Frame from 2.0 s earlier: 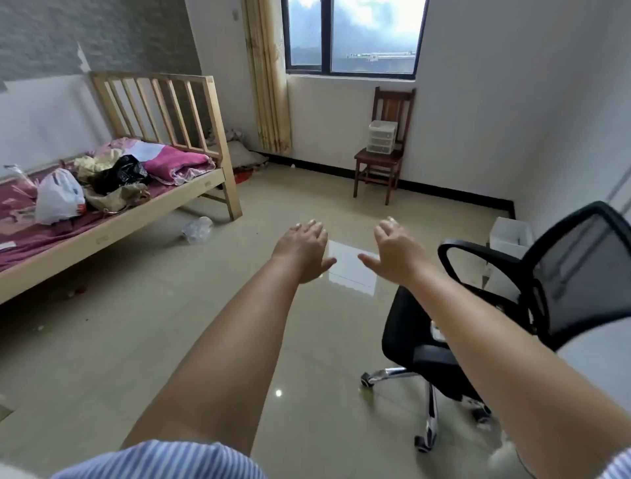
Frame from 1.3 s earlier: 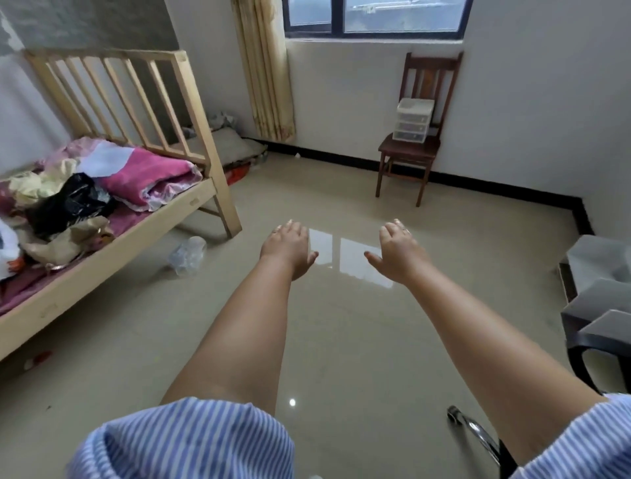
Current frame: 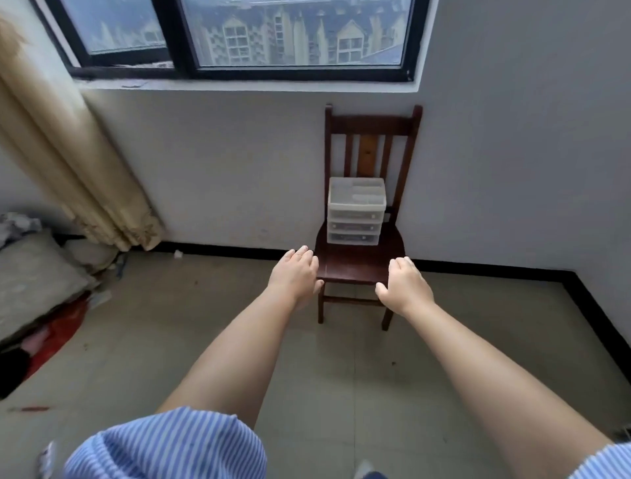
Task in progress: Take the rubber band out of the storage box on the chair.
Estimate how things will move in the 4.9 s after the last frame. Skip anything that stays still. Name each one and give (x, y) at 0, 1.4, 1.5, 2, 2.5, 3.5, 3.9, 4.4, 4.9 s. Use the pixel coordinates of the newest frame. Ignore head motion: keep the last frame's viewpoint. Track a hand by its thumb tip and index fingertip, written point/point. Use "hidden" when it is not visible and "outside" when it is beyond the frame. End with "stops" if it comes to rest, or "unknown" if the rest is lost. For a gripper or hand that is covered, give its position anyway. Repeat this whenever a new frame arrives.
grey-white scrunchie: hidden hidden hidden hidden hidden (348, 225) (341, 224) (330, 205) (340, 257)
yellow rubber band: hidden hidden hidden hidden hidden (364, 225) (355, 233) (382, 219) (413, 204)
left hand: (323, 275)/(315, 248) (327, 217)/(325, 207) (329, 213)/(327, 203) (330, 212)/(328, 203) (332, 209)/(330, 198) (343, 223)/(344, 225) (336, 222)/(335, 225) (328, 203)/(323, 207) (404, 188)/(407, 193)
right hand: (382, 285)/(393, 277) (351, 232)/(352, 225) (352, 238)/(352, 234) (347, 223)/(347, 222) (355, 230)/(355, 221) (362, 229)/(363, 231) (361, 235)/(358, 234) (350, 216)/(349, 220) (415, 205)/(415, 209)

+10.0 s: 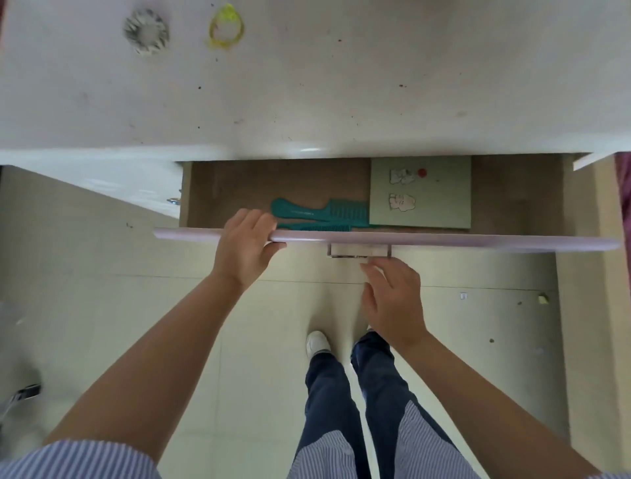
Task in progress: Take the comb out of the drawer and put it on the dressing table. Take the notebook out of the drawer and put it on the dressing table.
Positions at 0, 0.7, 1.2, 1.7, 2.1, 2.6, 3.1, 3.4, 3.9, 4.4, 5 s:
lilac-fronted wooden drawer: (380, 212) (362, 215) stops
teal tail comb: (314, 227) (312, 228) (306, 221) (287, 143) (299, 75) (314, 71) (308, 66) stops
teal wide-tooth comb: (323, 211) (318, 211) (331, 214) (338, 168) (400, 79) (403, 70) (367, 59) stops
pale green notebook: (420, 193) (420, 193) (420, 193) (420, 193) (420, 193) (420, 193) (420, 193) (420, 193) (423, 202) (433, 218) (499, 43)
left hand: (279, 250)/(262, 241) (275, 221)/(277, 210) (290, 209)/(290, 212) (256, 172)/(258, 182) (296, 88)/(281, 69) (310, 89)/(306, 60) (295, 71)/(288, 49) (379, 191)/(384, 181) (380, 201)/(377, 203) (378, 235)/(387, 223) (353, 165)/(352, 150)
right hand: (372, 282)/(365, 272) (348, 213)/(338, 196) (348, 218)/(341, 202) (366, 179)/(359, 177) (391, 113)/(386, 96) (393, 61)/(395, 47) (398, 79)/(399, 62) (457, 200)/(471, 187) (452, 195)/(460, 206) (474, 212)/(473, 220) (488, 100)/(480, 88)

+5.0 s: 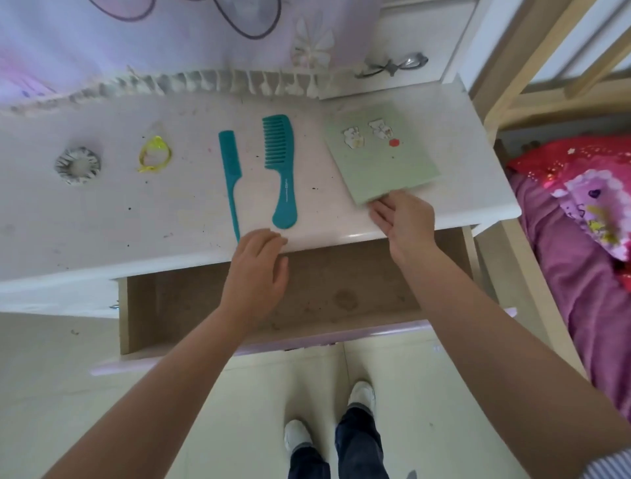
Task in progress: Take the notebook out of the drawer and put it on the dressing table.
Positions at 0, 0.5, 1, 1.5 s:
lilac-fronted wooden drawer: (306, 301) (302, 306) (295, 275) (293, 261)
pale green notebook: (380, 152) (364, 147) stops
left hand: (279, 262)/(277, 248) (260, 386)/(233, 315) (261, 293)/(211, 229) (248, 280)/(219, 225)
right hand: (383, 194)/(374, 186) (349, 360)/(335, 285) (337, 287)/(351, 208) (341, 303)/(360, 251)

